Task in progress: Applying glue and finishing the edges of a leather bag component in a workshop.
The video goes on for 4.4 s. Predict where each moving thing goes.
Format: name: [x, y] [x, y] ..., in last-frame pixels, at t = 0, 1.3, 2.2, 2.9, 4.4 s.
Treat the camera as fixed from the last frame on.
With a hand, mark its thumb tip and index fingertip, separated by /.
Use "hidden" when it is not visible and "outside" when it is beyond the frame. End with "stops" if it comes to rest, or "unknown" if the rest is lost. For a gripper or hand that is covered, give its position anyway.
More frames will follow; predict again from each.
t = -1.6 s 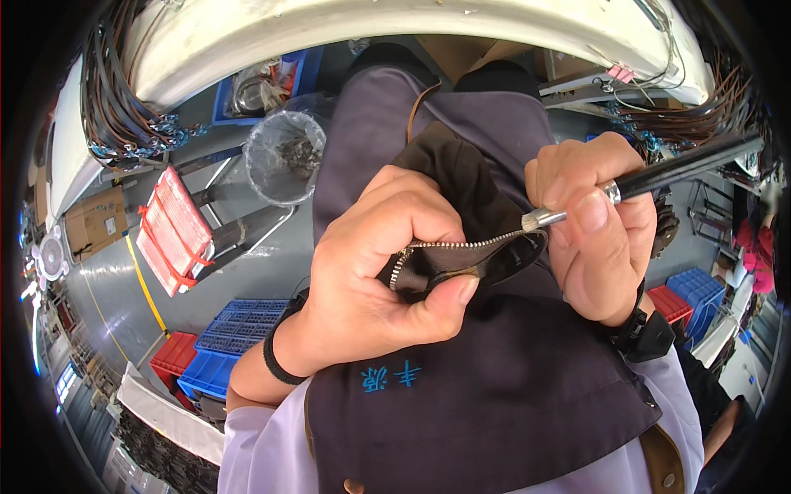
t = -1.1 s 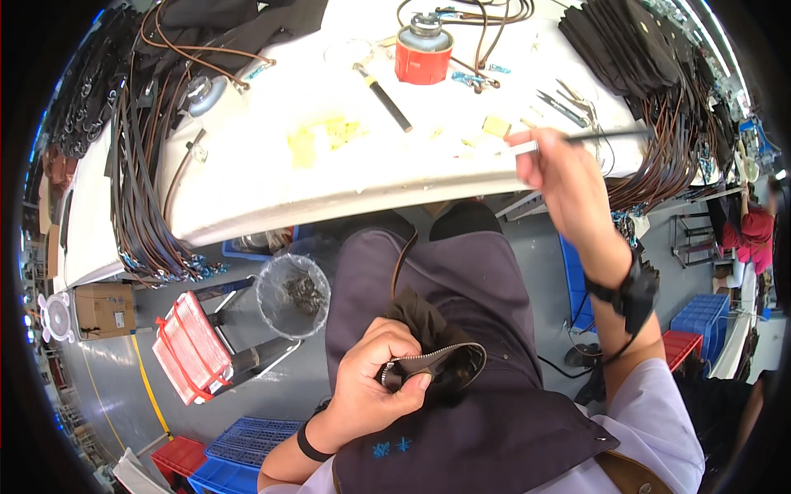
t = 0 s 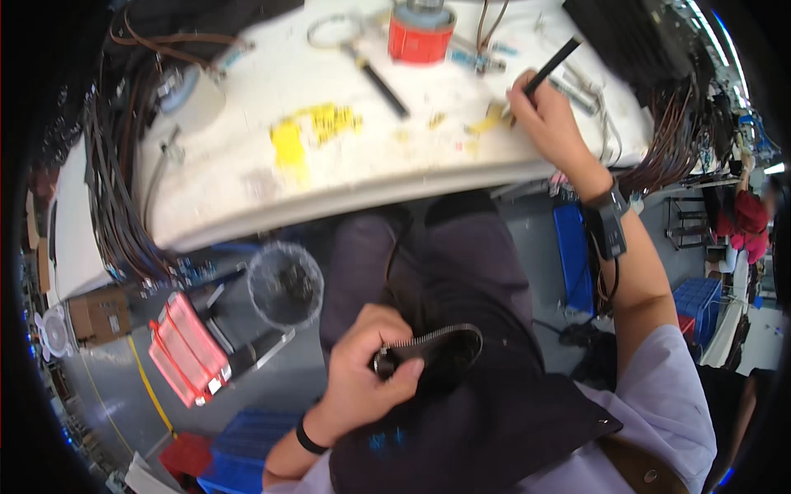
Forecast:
black-handled brush with metal ferrule: [541, 77] [544, 398] [544, 360] [522, 373] [530, 370]
dark zippered bag with strap and yellow tag: [426, 321] [443, 354] [438, 349] [442, 357] [450, 370]
left hand: [417, 362]/[406, 347] [458, 398]/[447, 389] [459, 395]/[446, 386] [461, 414]/[443, 375] [468, 414]/[455, 396]
right hand: [512, 92]/[517, 99] [466, 400]/[467, 397] [471, 384]/[472, 380] [472, 391]/[481, 361] [473, 395]/[479, 360]

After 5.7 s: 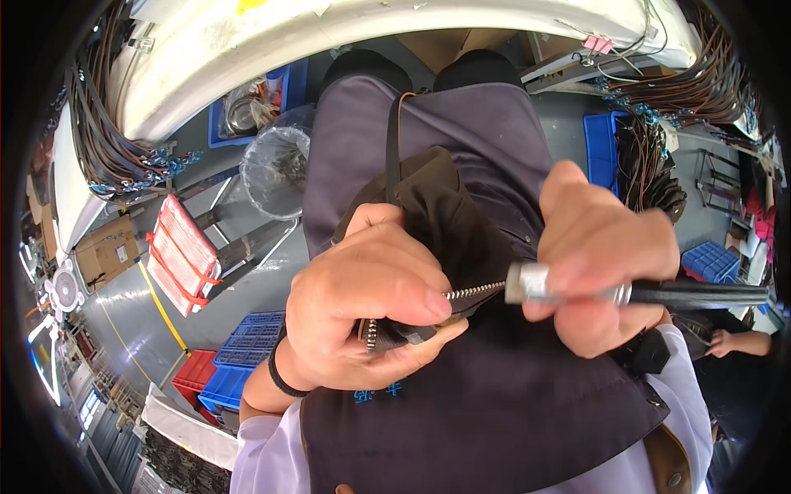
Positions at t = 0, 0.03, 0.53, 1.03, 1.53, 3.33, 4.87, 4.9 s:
black-handled brush with metal ferrule: [643, 291] [644, 303] [616, 331] [662, 50] outside hidden outside outside
dark zippered bag with strap and yellow tag: [447, 228] [448, 227] [441, 218] [447, 209] [446, 204] [463, 210] [403, 183] [403, 176]
left hand: [458, 324]/[438, 311] [459, 325]/[441, 311] [472, 319]/[447, 287] [450, 302]/[412, 269] [446, 290]/[411, 250] [486, 319]/[445, 239] [331, 201]/[288, 145] [332, 197]/[285, 143]
right hand: [550, 343]/[567, 270] [545, 367]/[561, 297] [470, 319]/[476, 302] [642, 63]/[613, 95] outside [469, 325]/[461, 302] [437, 248]/[432, 180] [438, 232]/[435, 170]

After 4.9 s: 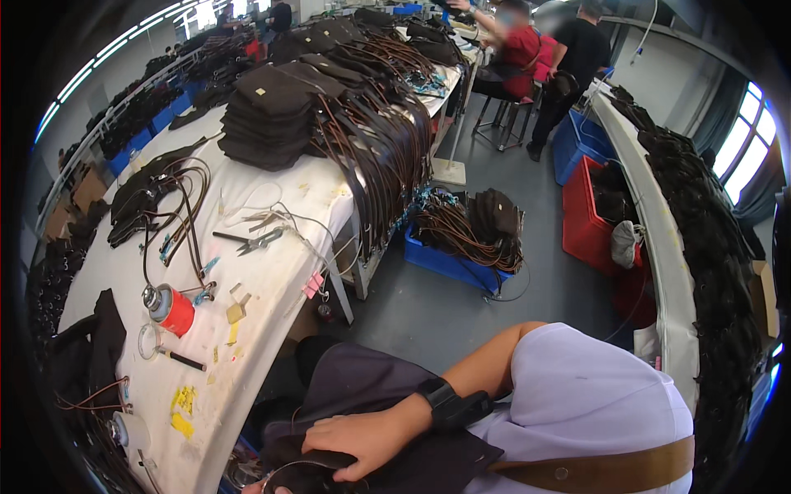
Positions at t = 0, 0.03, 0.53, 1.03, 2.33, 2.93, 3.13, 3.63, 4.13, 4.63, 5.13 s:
dark zippered bag with strap and yellow tag: [303, 467] [301, 465] [313, 454] [332, 422] [324, 434] [318, 423] [297, 420] [182, 447] [267, 428] [313, 430] [309, 423]
left hand: [285, 490]/[261, 483] [284, 488]/[259, 483] [330, 471]/[317, 470] [340, 467]/[326, 463] [329, 471]/[309, 458] [338, 465]/[313, 450] [315, 441]/[297, 423] [218, 492]/[200, 460] outside/[245, 486] [332, 480]/[301, 477] [313, 473]/[305, 471]
right hand: [341, 474]/[315, 455] [337, 469]/[311, 451] [331, 445]/[311, 444] [356, 390]/[333, 386] [376, 398]/[334, 400] [371, 388]/[333, 389] [333, 415]/[289, 380] [310, 488]/[256, 441] [402, 353]/[365, 314] [371, 409]/[341, 394] [346, 455]/[326, 449]

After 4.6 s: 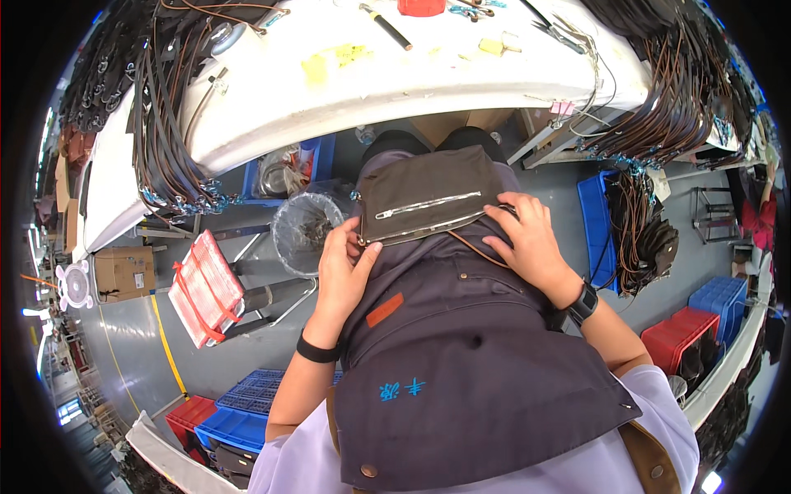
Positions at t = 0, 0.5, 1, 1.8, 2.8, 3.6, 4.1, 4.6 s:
dark zippered bag with strap and yellow tag: [430, 195] [437, 185] [426, 184] [414, 176] [421, 190] [436, 194] [430, 193] [426, 193]
left hand: [379, 251]/[355, 219] [378, 228]/[375, 218] [438, 257]/[447, 247] [419, 201]/[417, 185] [422, 214]/[420, 191] [377, 192]/[373, 177] [361, 190]/[366, 180] [353, 181]/[355, 177]
right hand: [495, 236]/[498, 198] [431, 245]/[423, 221] [424, 211]/[423, 204] [419, 208]/[414, 196] [434, 206]/[426, 186] [479, 158]/[475, 132] [477, 155]/[470, 144] [475, 157]/[471, 147]

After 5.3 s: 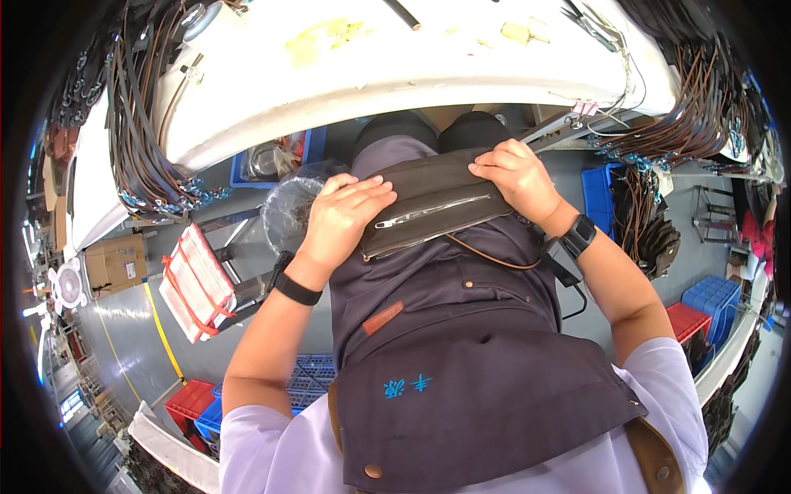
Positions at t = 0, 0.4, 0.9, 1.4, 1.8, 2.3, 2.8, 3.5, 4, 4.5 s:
dark zippered bag with strap and yellow tag: [435, 204] [439, 204] [427, 199] [429, 209] [424, 202] [453, 194] [462, 201] [535, 207] [705, 125] hidden
left hand: [372, 205]/[389, 192] [355, 230]/[392, 206] [387, 199]/[395, 167] [358, 248]/[398, 219] [369, 236]/[395, 214] [418, 183]/[418, 171] [431, 193]/[426, 176] [515, 99]/[522, 99] [339, 102]/[361, 99] [363, 112]/[369, 111]
right hand: [490, 176]/[477, 167] [527, 204]/[489, 181] [462, 191]/[449, 155] [497, 223]/[478, 183] [482, 220]/[479, 176] [523, 204]/[524, 180] [497, 249]/[501, 197] [618, 225]/[592, 210] [754, 179]/[734, 155] unknown

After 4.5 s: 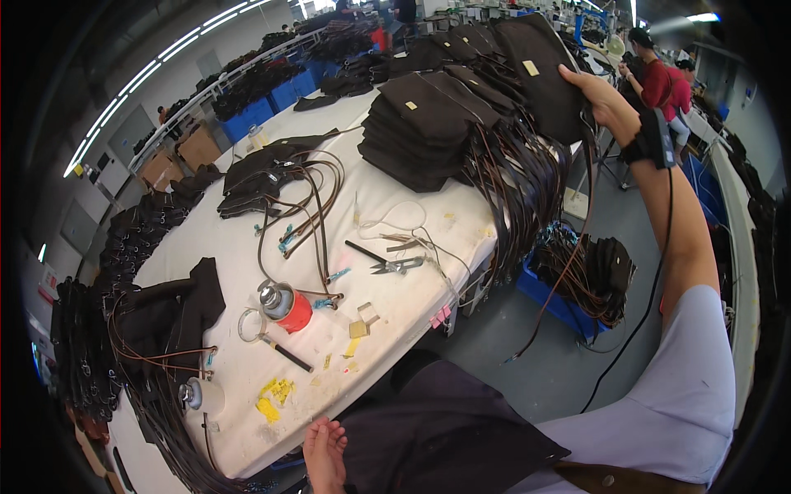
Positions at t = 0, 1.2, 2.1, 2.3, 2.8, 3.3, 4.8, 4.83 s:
dark zippered bag with strap and yellow tag: [540, 77] [432, 113] [427, 108] [427, 108] [427, 108] [427, 108] hidden hidden
dark zippered bag with strap: [269, 162] [269, 162] [269, 162] [269, 162] [269, 162] [270, 156] [404, 448] [407, 446]
left hand: [320, 426]/[323, 421] [307, 434]/[315, 435] [315, 437]/[320, 437] [320, 436]/[323, 435] [324, 434]/[329, 434] [325, 434]/[327, 431] outside/[378, 490] outside/[380, 489]
right hand: [559, 64]/[551, 75] [428, 95]/[429, 81] [323, 188]/[330, 190] [298, 196]/[304, 191] [314, 178]/[321, 171] [301, 84]/[300, 90] outside/[438, 465] outside/[411, 449]

